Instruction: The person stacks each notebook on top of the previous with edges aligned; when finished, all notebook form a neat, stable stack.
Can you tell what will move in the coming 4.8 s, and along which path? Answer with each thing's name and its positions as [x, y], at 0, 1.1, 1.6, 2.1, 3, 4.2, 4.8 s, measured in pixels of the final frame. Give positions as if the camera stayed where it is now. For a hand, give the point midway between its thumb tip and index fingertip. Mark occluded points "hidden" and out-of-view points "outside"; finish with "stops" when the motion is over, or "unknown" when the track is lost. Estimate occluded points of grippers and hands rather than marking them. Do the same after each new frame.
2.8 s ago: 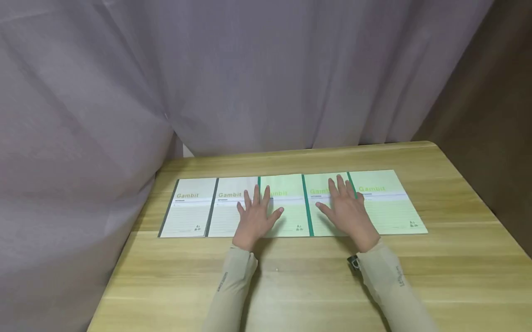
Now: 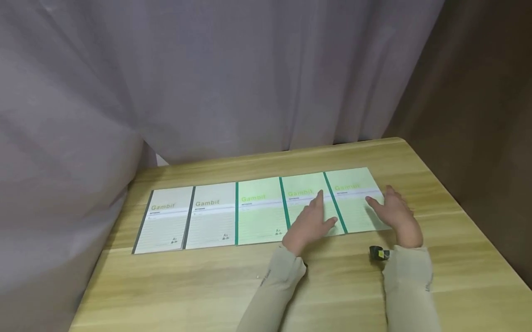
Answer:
green Gambit notebook: [357, 199] [359, 199] [361, 200] [363, 200] [363, 199] [345, 190] [338, 189]
left hand: [336, 201] [349, 212] [345, 208] [346, 210] [345, 210] [329, 202] [322, 199]
right hand: [387, 188] [389, 203] [395, 209] [404, 208] [402, 211] [382, 202] [374, 199]

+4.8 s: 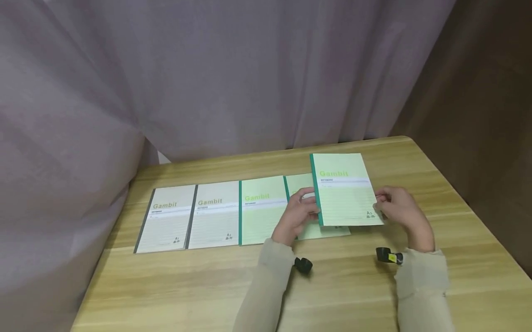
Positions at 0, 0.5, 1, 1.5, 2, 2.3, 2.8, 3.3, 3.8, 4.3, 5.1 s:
green Gambit notebook: [345, 189] [338, 187] [327, 188] [315, 191] [301, 194] [293, 194] [280, 198] [271, 199] [268, 202] [267, 204] [264, 206]
left hand: [327, 199] [320, 198] [309, 199] [297, 201] [283, 205] [276, 205] [263, 208] [255, 207] [253, 209] [252, 211] [252, 214]
right hand: [382, 199] [376, 198] [364, 199] [351, 201] [335, 203] [328, 204] [315, 205] [305, 206] [302, 209] [300, 212] [298, 216]

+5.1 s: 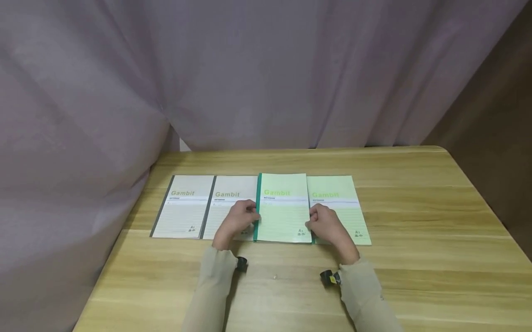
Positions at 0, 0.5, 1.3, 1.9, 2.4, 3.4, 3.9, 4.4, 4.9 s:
left hand: [269, 212] [271, 215] [270, 215] [268, 203] [275, 203] [313, 206] [321, 211] [321, 222] [327, 224]
right hand: [317, 219] [317, 220] [317, 216] [326, 207] [335, 205] [363, 211] [371, 211] stops

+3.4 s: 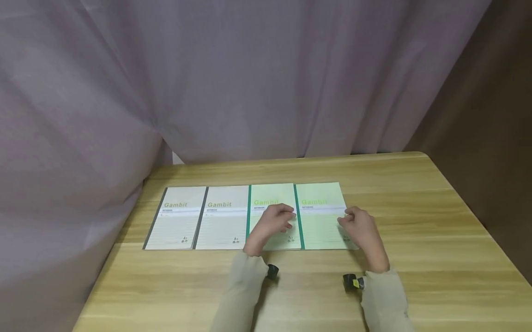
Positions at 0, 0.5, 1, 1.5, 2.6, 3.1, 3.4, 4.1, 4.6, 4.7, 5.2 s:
left hand: [302, 212] [310, 216] [310, 226] [316, 229] [315, 214] [312, 212] [316, 215] [313, 215] [311, 215] [310, 214] [304, 213]
right hand: [350, 214] [357, 214] [356, 214] [356, 217] [361, 223] [362, 223] [363, 221] [360, 217] [360, 219] [360, 219] [353, 221]

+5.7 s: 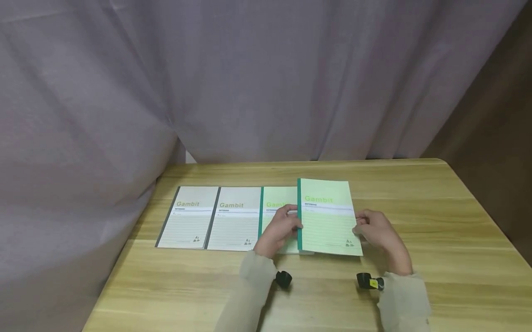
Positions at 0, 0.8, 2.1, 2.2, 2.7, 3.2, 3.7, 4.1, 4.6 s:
green Gambit notebook: [328, 216] [311, 215] [286, 215] stops
left hand: [310, 215] [292, 216] [271, 217] [271, 217] [271, 215] [271, 218] stops
right hand: [363, 223] [344, 221] [319, 222] stops

